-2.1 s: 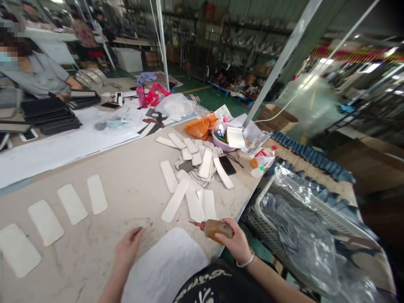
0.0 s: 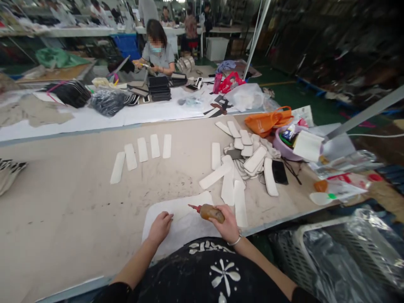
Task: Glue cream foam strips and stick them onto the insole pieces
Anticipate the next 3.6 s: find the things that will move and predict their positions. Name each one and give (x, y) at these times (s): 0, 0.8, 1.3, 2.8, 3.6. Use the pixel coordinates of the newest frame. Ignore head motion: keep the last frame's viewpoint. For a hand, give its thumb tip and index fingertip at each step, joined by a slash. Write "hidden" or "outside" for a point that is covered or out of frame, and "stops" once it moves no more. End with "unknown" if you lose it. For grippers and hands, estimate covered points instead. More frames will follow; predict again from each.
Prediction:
amber glue bottle with red nozzle: (210, 213) (187, 214) (216, 204) (197, 215) (199, 210)
right hand: (211, 218)/(214, 209) (190, 218)/(187, 213) (219, 208)/(217, 201) (201, 219)/(197, 213) (203, 215)/(199, 210)

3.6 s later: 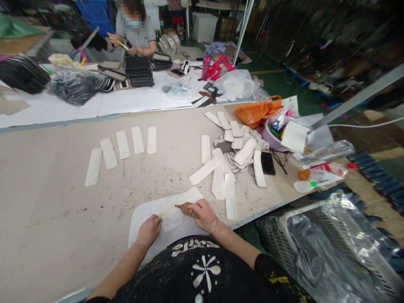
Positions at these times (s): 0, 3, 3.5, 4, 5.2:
amber glue bottle with red nozzle: (189, 210) hidden (206, 220) (228, 216) (270, 220)
cream foam strip: (175, 208) hidden hidden hidden (65, 179)

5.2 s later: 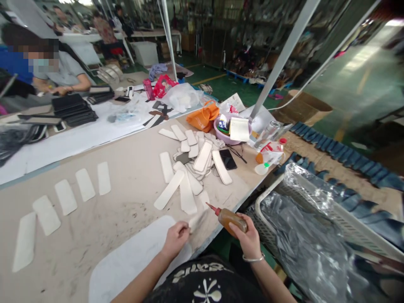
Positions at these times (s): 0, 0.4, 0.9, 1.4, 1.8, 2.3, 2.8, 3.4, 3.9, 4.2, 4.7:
amber glue bottle with red nozzle: (230, 221) (186, 236) (129, 269) (134, 261) (167, 236) (140, 259) (166, 236) (131, 267) (144, 262) (173, 239) (154, 251)
cream foam strip: (198, 212) (150, 239) (143, 260) (143, 258) (147, 250) (145, 255) (148, 249) (144, 256) (146, 252) (149, 249) (148, 252)
left hand: (187, 230)/(187, 232) (123, 271)/(125, 273) (122, 276)/(125, 280) (121, 275)/(125, 280) (122, 274)/(126, 277) stops
right hand: (232, 223)/(237, 216) (188, 240)/(192, 227) (136, 269)/(128, 265) (143, 262)/(134, 261) (173, 239)/(166, 234) (152, 259)/(142, 258) (172, 240)/(165, 236) (139, 267)/(131, 266) (152, 264)/(143, 263) (180, 242)/(172, 238) (163, 254)/(154, 252)

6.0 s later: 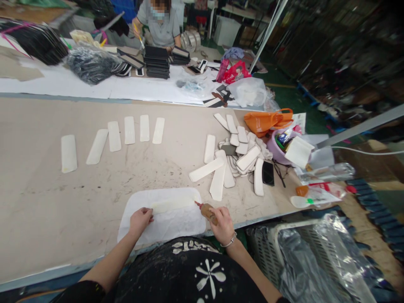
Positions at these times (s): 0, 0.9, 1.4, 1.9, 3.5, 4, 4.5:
amber glue bottle with red nozzle: (208, 213) (193, 209) (200, 209) (203, 210) hidden hidden (214, 211)
cream foam strip: (173, 205) (172, 205) (172, 205) (172, 206) (170, 133) (171, 131) (172, 128)
left hand: (152, 210)/(152, 213) (152, 210)/(152, 213) (152, 210)/(152, 213) (152, 210)/(152, 213) (166, 147)/(165, 146) unknown
right hand: (211, 218)/(208, 211) (198, 214)/(194, 208) (203, 214)/(200, 207) (205, 214)/(203, 207) unknown

